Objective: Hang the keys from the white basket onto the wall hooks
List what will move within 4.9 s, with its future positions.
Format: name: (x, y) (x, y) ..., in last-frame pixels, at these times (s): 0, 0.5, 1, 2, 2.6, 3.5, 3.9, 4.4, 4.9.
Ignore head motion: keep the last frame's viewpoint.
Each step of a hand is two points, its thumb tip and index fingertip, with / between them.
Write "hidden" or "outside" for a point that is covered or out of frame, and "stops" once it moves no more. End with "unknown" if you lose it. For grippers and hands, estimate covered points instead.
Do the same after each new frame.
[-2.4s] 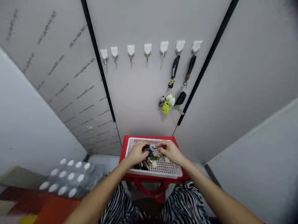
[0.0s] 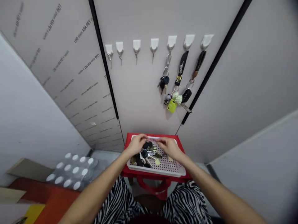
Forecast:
black and silver keys on carabiner: hidden hidden hidden hidden (161, 151) (157, 141) (155, 131) (154, 88) (152, 76)
left hand: (146, 139)/(149, 138) (147, 158)/(150, 150) (145, 146)/(148, 143) (148, 152)/(151, 148) (143, 153)/(148, 153) (151, 138)/(151, 137) (155, 130)/(160, 125) (156, 90)/(158, 92) (150, 85)/(150, 86)
right hand: (158, 141)/(155, 142) (157, 155)/(154, 154) (147, 161)/(149, 156) (157, 147)/(155, 146) (166, 146)/(161, 143) (162, 135)/(161, 138) (157, 134)/(153, 130) (154, 71)/(154, 77) (153, 64)/(152, 65)

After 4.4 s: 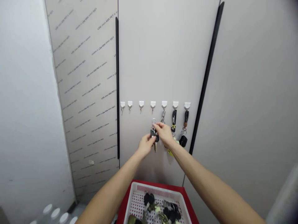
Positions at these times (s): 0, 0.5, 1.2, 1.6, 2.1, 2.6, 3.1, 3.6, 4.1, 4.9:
black and silver keys on carabiner: (154, 134) (152, 123) stops
small bunch of black-headed keys: hidden hidden hidden hidden (154, 206) (147, 193) (150, 191) (148, 181) (144, 175) (140, 131)
left hand: (155, 137)/(157, 139) (151, 131)/(151, 131) (145, 204)/(148, 196) (143, 203)/(148, 196) (144, 219)/(148, 207) (145, 194)/(144, 182) (145, 190)/(145, 181) (146, 185)/(147, 183) (141, 172)/(143, 174) (141, 134)/(142, 131)
right hand: (153, 124)/(153, 127) (153, 117)/(152, 117) (155, 201)/(153, 195) (155, 199)/(156, 204) (161, 195)/(159, 196) (152, 200)/(149, 199) (159, 186)/(159, 186) (155, 179)/(155, 180) (155, 177)/(155, 177) (142, 127)/(140, 129)

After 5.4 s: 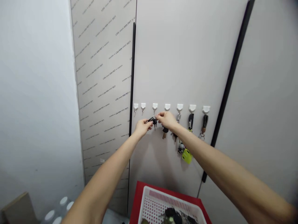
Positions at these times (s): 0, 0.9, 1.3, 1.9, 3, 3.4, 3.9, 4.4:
black keys on a ring: hidden hidden (166, 215) (164, 194) (168, 211) (161, 178) (142, 117) (142, 119)
left hand: (152, 123)/(153, 124) (156, 184)/(157, 182) (166, 218)/(166, 209) (163, 195)/(164, 192) (160, 205)/(165, 203) (160, 172)/(164, 175) (141, 112)/(142, 114) (140, 120)/(140, 122)
right hand: (156, 117)/(155, 119) (171, 186)/(168, 186) (174, 219)/(172, 219) (172, 198)/(168, 199) (188, 221)/outside (161, 168)/(161, 172) (148, 136)/(146, 132) (169, 162)/(166, 161)

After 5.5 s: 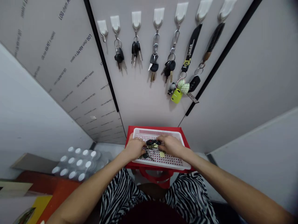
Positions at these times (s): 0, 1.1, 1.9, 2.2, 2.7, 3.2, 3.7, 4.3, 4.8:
car key with black and brown strap: (202, 65) (202, 65) (202, 65) (202, 65) (202, 65) (202, 65) (202, 65) (202, 65) (206, 60)
bunch of brass keys on ring: (146, 152) (146, 143) (123, 102) (100, 62) (107, 61) (108, 63) stops
left hand: (145, 152)/(146, 148) (146, 134)/(147, 134) (120, 84)/(120, 87) (93, 34)/(94, 37) (100, 39)/(101, 39) (114, 82)/(115, 81) (150, 139)/(152, 137) (212, 40)/(172, 1) (187, 86)/(185, 79)
right hand: (160, 147)/(157, 143) (152, 140)/(150, 140) (139, 99)/(137, 99) (143, 113)/(141, 116) (118, 77)/(114, 80) (155, 110)/(155, 116) (166, 134)/(163, 135) (230, 30)/outside (214, 53)/(215, 51)

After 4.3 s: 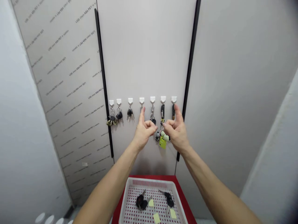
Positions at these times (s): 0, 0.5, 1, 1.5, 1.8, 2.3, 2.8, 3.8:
car key with black and brown strap: (174, 113) (174, 121) (179, 112) (166, 201) (153, 197) (132, 190) hidden hidden
black lanyard keychain with neon tag: (162, 132) (162, 132) (163, 133) (162, 121) (156, 113) (146, 184) (161, 217) (161, 217)
black keys on long silver clip: (153, 119) (153, 119) (153, 119) (153, 119) (153, 119) (151, 121) (155, 112) hidden
left hand: (159, 127)/(143, 108) (160, 141)/(160, 135) (167, 126)/(162, 120) (164, 101)/(166, 104) (160, 95)/(161, 101) (155, 159)/(154, 167) (146, 121)/(142, 119) (128, 178)/(133, 166)
right hand: (164, 123)/(176, 106) (174, 120)/(175, 117) (176, 109)/(174, 110) (162, 194)/(159, 197) (163, 170)/(160, 175) (151, 116)/(151, 118) (152, 107)/(153, 109) (129, 112)/(131, 111)

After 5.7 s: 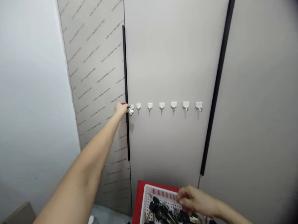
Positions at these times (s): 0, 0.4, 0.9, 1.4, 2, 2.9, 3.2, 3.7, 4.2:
black lanyard keychain with neon tag: outside outside outside outside outside outside outside (199, 209) (203, 179)
bunch of brass keys on ring: (131, 110) (129, 108) (162, 206) hidden hidden hidden hidden hidden hidden
left hand: (128, 109)/(128, 109) (128, 104)/(127, 105) (160, 202)/(165, 200) (169, 136)/(174, 153) (179, 146)/(183, 166) outside/(199, 219) (199, 202)/(206, 212) (197, 177)/(203, 191) (210, 154)/(206, 155)
right hand: (182, 205)/(180, 207) (188, 210)/(188, 211) (186, 187)/(189, 197) (200, 137)/(200, 155) (197, 149)/(199, 168) (208, 213)/(199, 207) (207, 195)/(202, 189) (203, 174)/(193, 167) (205, 143)/(200, 145)

